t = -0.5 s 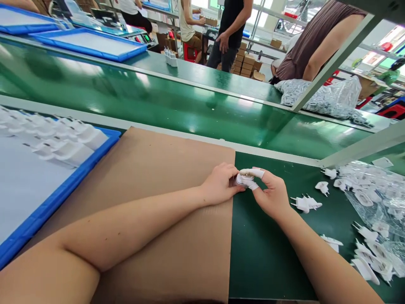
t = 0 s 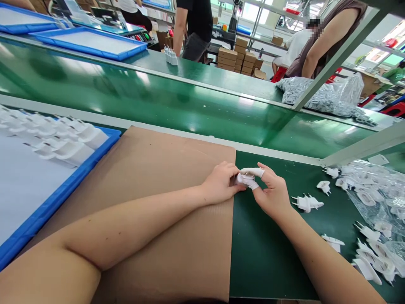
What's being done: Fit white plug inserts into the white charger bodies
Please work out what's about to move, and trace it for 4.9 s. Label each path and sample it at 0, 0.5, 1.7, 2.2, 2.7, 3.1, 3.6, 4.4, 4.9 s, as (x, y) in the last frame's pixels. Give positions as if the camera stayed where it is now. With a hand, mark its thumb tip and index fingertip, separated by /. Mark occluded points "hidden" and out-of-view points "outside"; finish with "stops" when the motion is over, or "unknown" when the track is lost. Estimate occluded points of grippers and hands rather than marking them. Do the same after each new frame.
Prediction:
white two-pin plug insert: (246, 177) (246, 177) (243, 172) (244, 170) (247, 167) stops
left hand: (246, 187)/(239, 183) (246, 188)/(241, 181) (235, 163)/(232, 175) (234, 163)/(239, 164) (234, 166)/(239, 165) (231, 181)/(243, 167) stops
right hand: (251, 179)/(243, 174) (249, 179)/(242, 172) (241, 182)/(242, 175) (244, 181)/(244, 171) (244, 176)/(244, 165) stops

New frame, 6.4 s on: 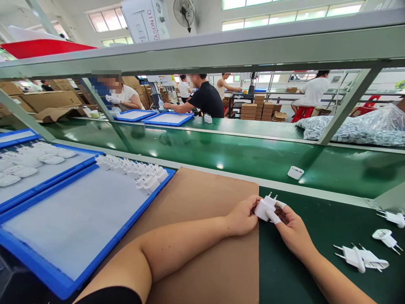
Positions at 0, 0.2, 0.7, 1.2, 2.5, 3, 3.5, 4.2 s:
white charger body: (263, 210) (263, 210) (264, 210) (264, 210) (130, 187) (132, 191) stops
white two-pin plug insert: (269, 201) (269, 201) (269, 201) (269, 201) (128, 181) (128, 187) stops
white charger body: (296, 173) (296, 173) (296, 173) (296, 173) (296, 173) (296, 173) (274, 186) (252, 201)
white two-pin plug insert: (353, 258) (353, 258) (353, 258) (353, 258) (309, 219) (280, 233) stops
left hand: (255, 220)/(267, 204) (255, 220)/(267, 204) (254, 220)/(266, 204) (255, 220)/(266, 204) (131, 178)/(134, 185) (198, 167)/(194, 159) unknown
right hand: (266, 212)/(266, 201) (265, 213)/(266, 201) (266, 212)/(266, 201) (265, 213)/(266, 202) (316, 225)/(301, 215) (271, 228)/(266, 223) stops

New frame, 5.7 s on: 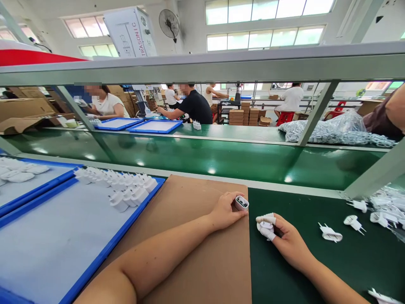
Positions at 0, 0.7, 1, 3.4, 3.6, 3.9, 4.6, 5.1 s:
white two-pin plug insert: (266, 226) (251, 199) (246, 203) hidden hidden hidden hidden hidden
white two-pin plug insert: (385, 299) (385, 299) (385, 299) (274, 226) (275, 224) (275, 223) (269, 218) (267, 223)
left hand: (246, 211)/(245, 196) (249, 216)/(245, 208) (249, 215)/(244, 210) unknown
right hand: (259, 226)/(255, 218) (245, 199)/(247, 193) (247, 204)/(242, 198) (263, 226)/(257, 217) (264, 222)/(259, 215) (264, 221)/(267, 211) (263, 223)/(262, 215) (262, 225)/(258, 217)

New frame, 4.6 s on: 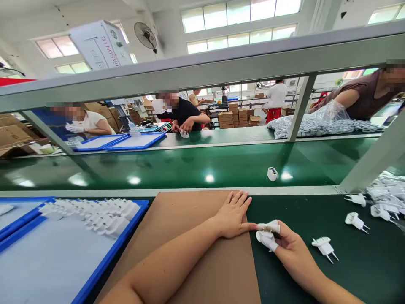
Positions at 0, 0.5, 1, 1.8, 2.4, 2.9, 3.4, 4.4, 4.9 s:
white charger body: (272, 174) (272, 174) (272, 174) (272, 174) (239, 181) (247, 264) (224, 244) (230, 303) hidden
white two-pin plug insert: (265, 236) (263, 243) (263, 242) (267, 246) (275, 240) (267, 231) (252, 233) (251, 231) (260, 241)
left hand: (260, 228)/(253, 199) (259, 228)/(253, 199) (259, 228)/(253, 199) (256, 227)/(252, 198) (234, 179)/(232, 172) (259, 250)/(258, 225) (259, 246)/(256, 239) (262, 243)/(257, 230) (259, 247)/(255, 229)
right hand: (259, 242)/(257, 231) (258, 245)/(254, 233) (258, 245)/(253, 235) (257, 242)/(252, 235) (264, 236)/(260, 224) (266, 232)/(264, 220) (255, 235)/(249, 228) (256, 230)/(252, 221) (254, 242)/(249, 224)

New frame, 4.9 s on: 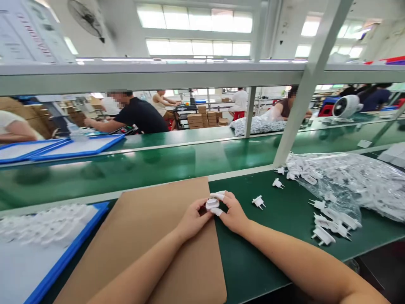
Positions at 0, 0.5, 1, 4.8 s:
white charger body: (211, 206) (203, 197) (197, 205) hidden
white two-pin plug insert: (213, 201) (204, 190) (207, 201) hidden
white two-pin plug insert: (258, 202) (258, 202) (258, 202) (235, 187)
left hand: (216, 210)/(215, 201) (213, 203)/(211, 195) (212, 209)/(216, 202) (237, 165)/(234, 162)
right hand: (213, 208)/(209, 196) (215, 208)/(214, 194) (213, 215)/(209, 197) (228, 192)/(223, 185)

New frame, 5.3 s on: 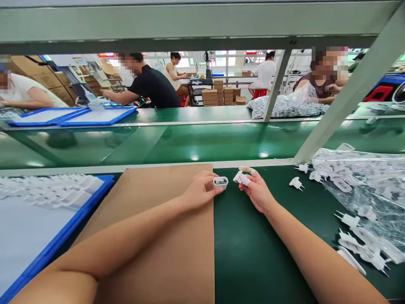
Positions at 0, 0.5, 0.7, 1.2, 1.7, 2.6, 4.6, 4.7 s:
white charger body: (220, 182) (221, 189) (223, 191) (220, 193) (221, 196) (215, 199) hidden hidden
white two-pin plug insert: (240, 177) (229, 176) (226, 187) (221, 190) (223, 192) (218, 193) hidden hidden
left hand: (221, 188)/(222, 183) (223, 197)/(223, 189) (225, 200)/(224, 192) (226, 200)/(225, 192) (222, 197)/(226, 197) (214, 182)/(219, 177) (130, 148)/(126, 132) (168, 158)/(168, 145)
right hand: (239, 176)/(240, 168) (229, 184)/(231, 172) (225, 185)/(226, 181) (224, 187)/(222, 186) (224, 193)/(220, 187) (221, 194)/(217, 189) (271, 176)/(285, 170) (272, 178)/(276, 172)

